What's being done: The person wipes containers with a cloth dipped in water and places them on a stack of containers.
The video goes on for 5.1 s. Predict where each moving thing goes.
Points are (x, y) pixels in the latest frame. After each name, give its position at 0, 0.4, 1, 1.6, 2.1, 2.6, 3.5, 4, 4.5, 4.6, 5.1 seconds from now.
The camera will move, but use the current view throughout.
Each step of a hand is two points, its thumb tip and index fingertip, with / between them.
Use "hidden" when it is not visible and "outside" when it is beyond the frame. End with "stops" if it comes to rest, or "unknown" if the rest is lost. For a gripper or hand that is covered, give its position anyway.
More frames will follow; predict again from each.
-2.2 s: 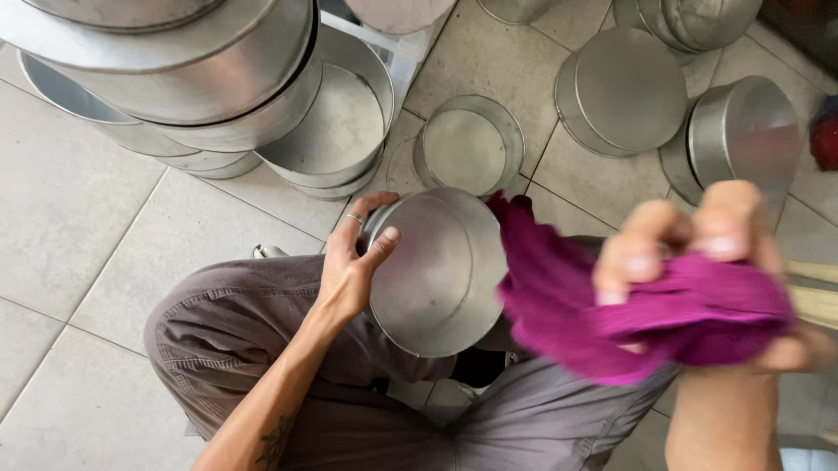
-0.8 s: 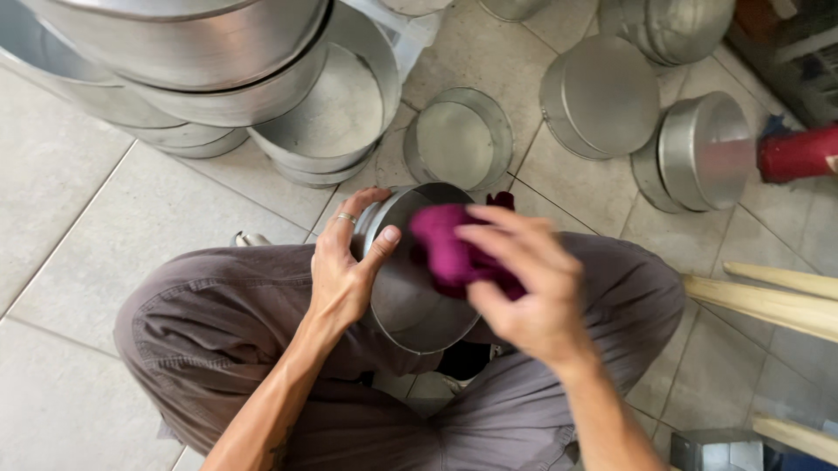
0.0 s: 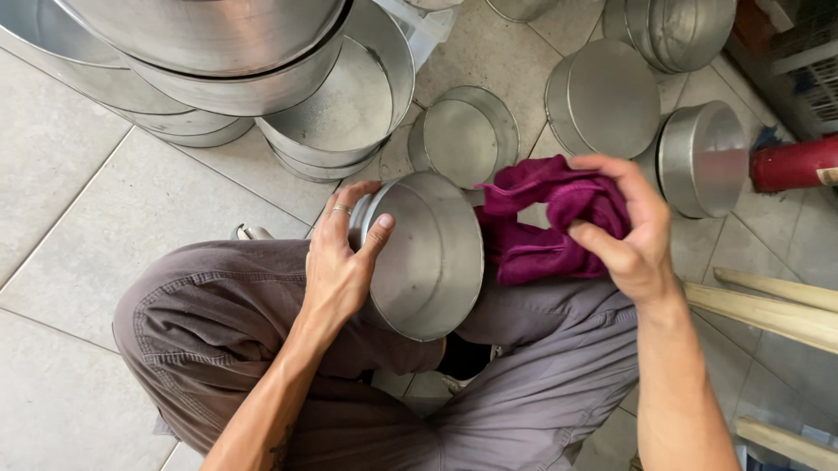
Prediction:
round metal cake pan: (419, 256) (451, 266) (451, 227) (421, 202) (434, 205) (425, 211) (406, 210) (421, 217) (416, 229) (427, 229) (419, 229)
magenta cloth: (557, 222) (590, 238) (585, 195) (496, 178) (574, 156) (521, 197) (455, 205) (457, 218) (452, 214) (477, 203) (469, 217)
left hand: (393, 225)/(381, 192) (413, 260)/(420, 208) (415, 236)/(410, 241) (394, 194)/(372, 229) (402, 196)/(390, 227) (406, 204)/(404, 226) (418, 227)/(420, 235) (403, 236)/(412, 197) (402, 238)/(410, 246) (408, 245)/(414, 256) (413, 235)/(409, 257)
right hand: (564, 237)/(573, 169) (639, 224)/(617, 211) (594, 171)/(598, 140) (503, 162)/(506, 127) (587, 116)/(598, 80) (545, 199)/(540, 166) (440, 230)/(446, 186) (471, 229)/(454, 207) (426, 247)/(429, 207) (474, 201)/(467, 174) (466, 228)/(459, 198)

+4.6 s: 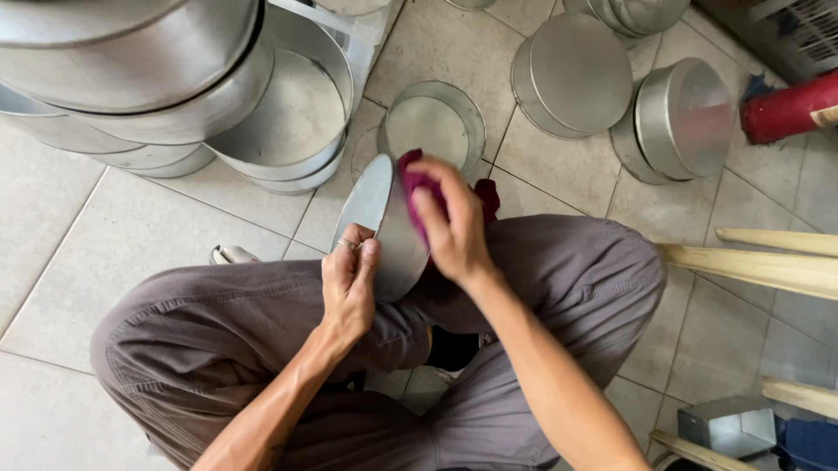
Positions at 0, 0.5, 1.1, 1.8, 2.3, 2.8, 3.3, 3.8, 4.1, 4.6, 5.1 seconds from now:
round metal cake pan: (388, 229) (380, 230) (413, 237) (416, 229) (406, 243) (384, 233) (358, 238) (365, 241) (354, 260) (365, 272) (395, 278)
magenta cloth: (426, 196) (414, 211) (446, 234) (454, 238) (443, 241) (445, 254) (437, 244) (453, 224) (431, 246) (420, 278) (428, 245)
left hand: (370, 247)/(379, 257) (372, 237)/(376, 259) (380, 264)/(377, 294) (384, 244)/(386, 273) (372, 265)/(364, 298) (345, 260)/(355, 282) (316, 261)/(329, 263) (320, 260)/(336, 256) (299, 282)/(317, 271) (335, 297)/(356, 304) (375, 335)/(386, 283)
right hand: (421, 195)/(411, 170) (412, 223)/(403, 195) (462, 173)/(441, 163) (446, 253)/(428, 232) (412, 263)/(403, 251) (416, 301)/(399, 281) (436, 213)/(433, 187) (434, 215)/(417, 177) (424, 257)/(413, 221) (407, 335)/(369, 310) (432, 201)/(405, 185)

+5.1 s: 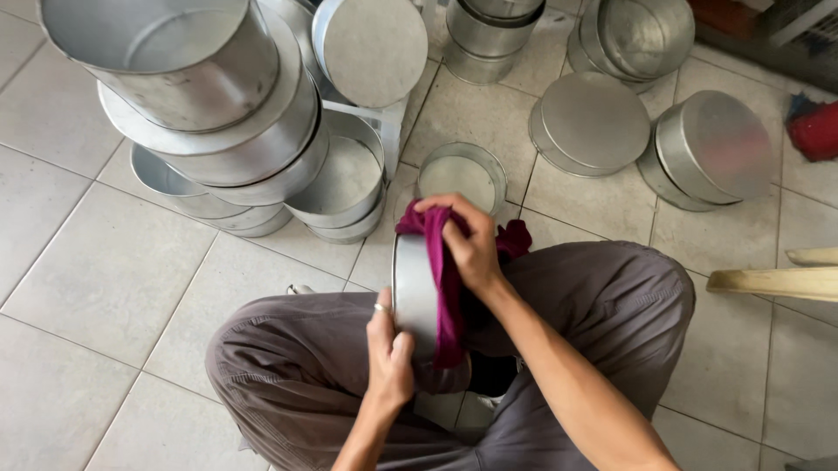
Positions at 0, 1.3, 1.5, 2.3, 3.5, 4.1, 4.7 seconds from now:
round metal cake pan: (422, 294) (413, 296) (416, 297) (431, 302) (349, 310) (398, 273) (400, 268)
magenta cloth: (443, 262) (483, 256) (484, 256) (496, 243) (454, 259) (530, 195) (499, 199)
left hand: (407, 340)/(415, 300) (331, 311)/(345, 336) (347, 286)/(342, 282) (381, 290)/(387, 296) (298, 352)/(305, 347) (374, 291)/(371, 298) (371, 283)/(373, 273)
right hand: (441, 227)/(422, 217) (439, 209)/(417, 217) (427, 215)/(423, 230) (452, 214)/(446, 228) (458, 237)/(431, 249) (533, 184)/(566, 188) (498, 191)/(532, 198)

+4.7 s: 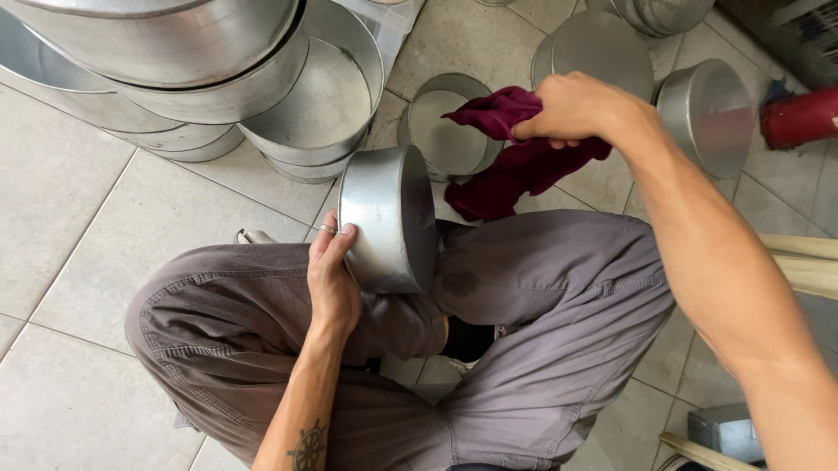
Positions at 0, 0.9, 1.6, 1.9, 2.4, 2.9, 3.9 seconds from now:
round metal cake pan: (388, 220) (390, 216) (394, 231) (391, 233) (399, 228) (391, 225) (399, 247)
magenta cloth: (517, 150) (598, 152) (470, 209) (457, 239) (466, 228) (456, 231) (480, 182)
left hand: (351, 235)/(353, 222) (337, 234)/(343, 221) (340, 252)/(355, 237) (334, 255)/(351, 239) (347, 254)/(367, 252) (344, 249)/(356, 238) (333, 276)/(353, 259)
right hand: (517, 141)/(558, 155) (645, 178)/(630, 129) (428, 245)/(409, 229) (410, 299)/(391, 294) (427, 319)/(398, 302) (411, 328)/(385, 327) (456, 206)/(449, 187)

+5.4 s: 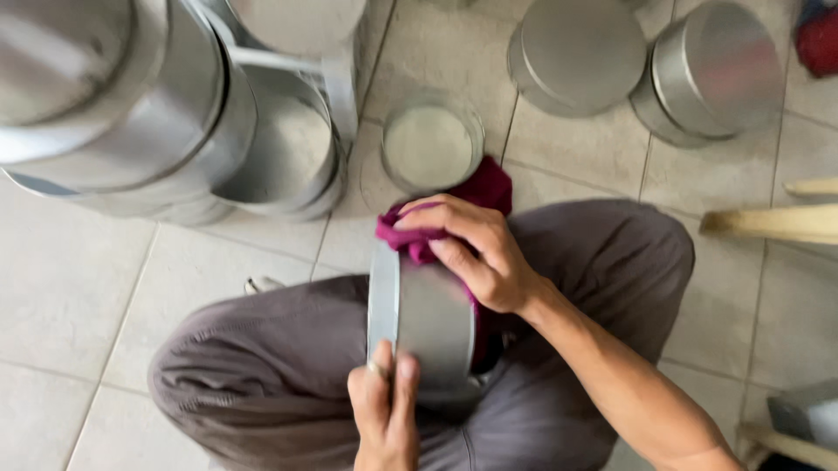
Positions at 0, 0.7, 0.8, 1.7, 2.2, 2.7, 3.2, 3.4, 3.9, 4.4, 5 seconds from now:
round metal cake pan: (422, 314) (394, 329) (378, 318) (369, 294) (366, 277) (386, 294) (389, 286) (361, 277) (387, 269) (403, 275) (414, 263)
magenta cloth: (439, 229) (472, 249) (468, 252) (397, 278) (422, 266) (447, 302) (435, 277) (427, 276) (452, 243) (476, 204) (476, 227)
left hand: (419, 396)/(409, 369) (290, 307)/(290, 335) (286, 259)/(306, 281) (327, 304)/(322, 244) (318, 293)/(317, 240) (352, 309)/(340, 260) (351, 305)/(337, 255) (329, 301)/(316, 248) (395, 284)/(378, 241) (429, 279)/(414, 228) (422, 240)/(408, 205)
right hand: (438, 247)/(405, 235) (460, 319)/(437, 274) (436, 342)/(433, 290) (383, 326)/(368, 271) (337, 333)/(326, 307) (435, 317)/(429, 302) (348, 306)/(338, 258) (373, 358)/(348, 354) (384, 324)/(372, 307) (433, 255)/(434, 258) (440, 325)/(440, 326)

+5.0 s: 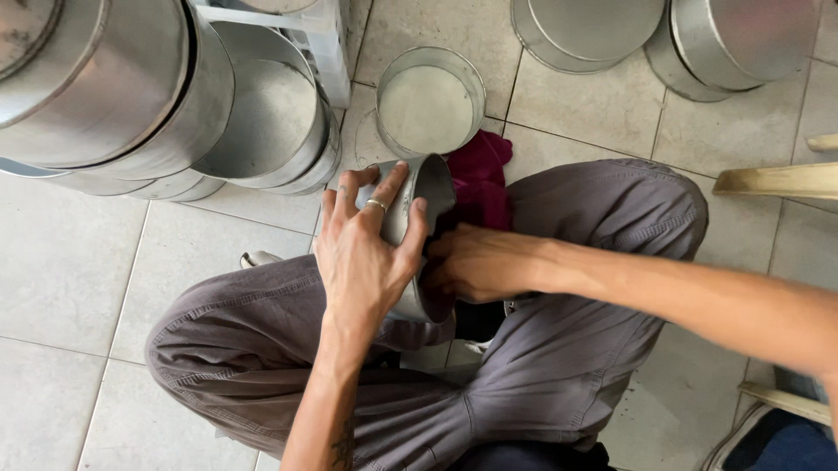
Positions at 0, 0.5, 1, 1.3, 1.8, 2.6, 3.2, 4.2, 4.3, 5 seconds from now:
round metal cake pan: (412, 235) (399, 202) (396, 198) (375, 217) (389, 253) (355, 260) (352, 280) (391, 277) (392, 278) (347, 269)
magenta cloth: (478, 196) (477, 163) (468, 168) (429, 199) (453, 229) (448, 230) (453, 218) (454, 228) (455, 229) (439, 250)
left hand: (421, 211)/(405, 174) (431, 260)/(378, 199) (416, 238)/(366, 214) (361, 252)/(318, 202) (351, 268)/(325, 212) (336, 287)/(296, 236) (302, 283)/(286, 225) (321, 286)/(301, 244) (323, 296)/(303, 255) (321, 293)/(272, 262)
right hand: (442, 299)/(442, 300) (452, 231)/(414, 216) (447, 226)/(414, 206) (420, 193)/(401, 177) (338, 287)/(331, 276) (369, 340)/(346, 342) (402, 314)/(399, 314) (336, 256)/(324, 232) (334, 257)/(329, 234) (328, 341)/(327, 350)

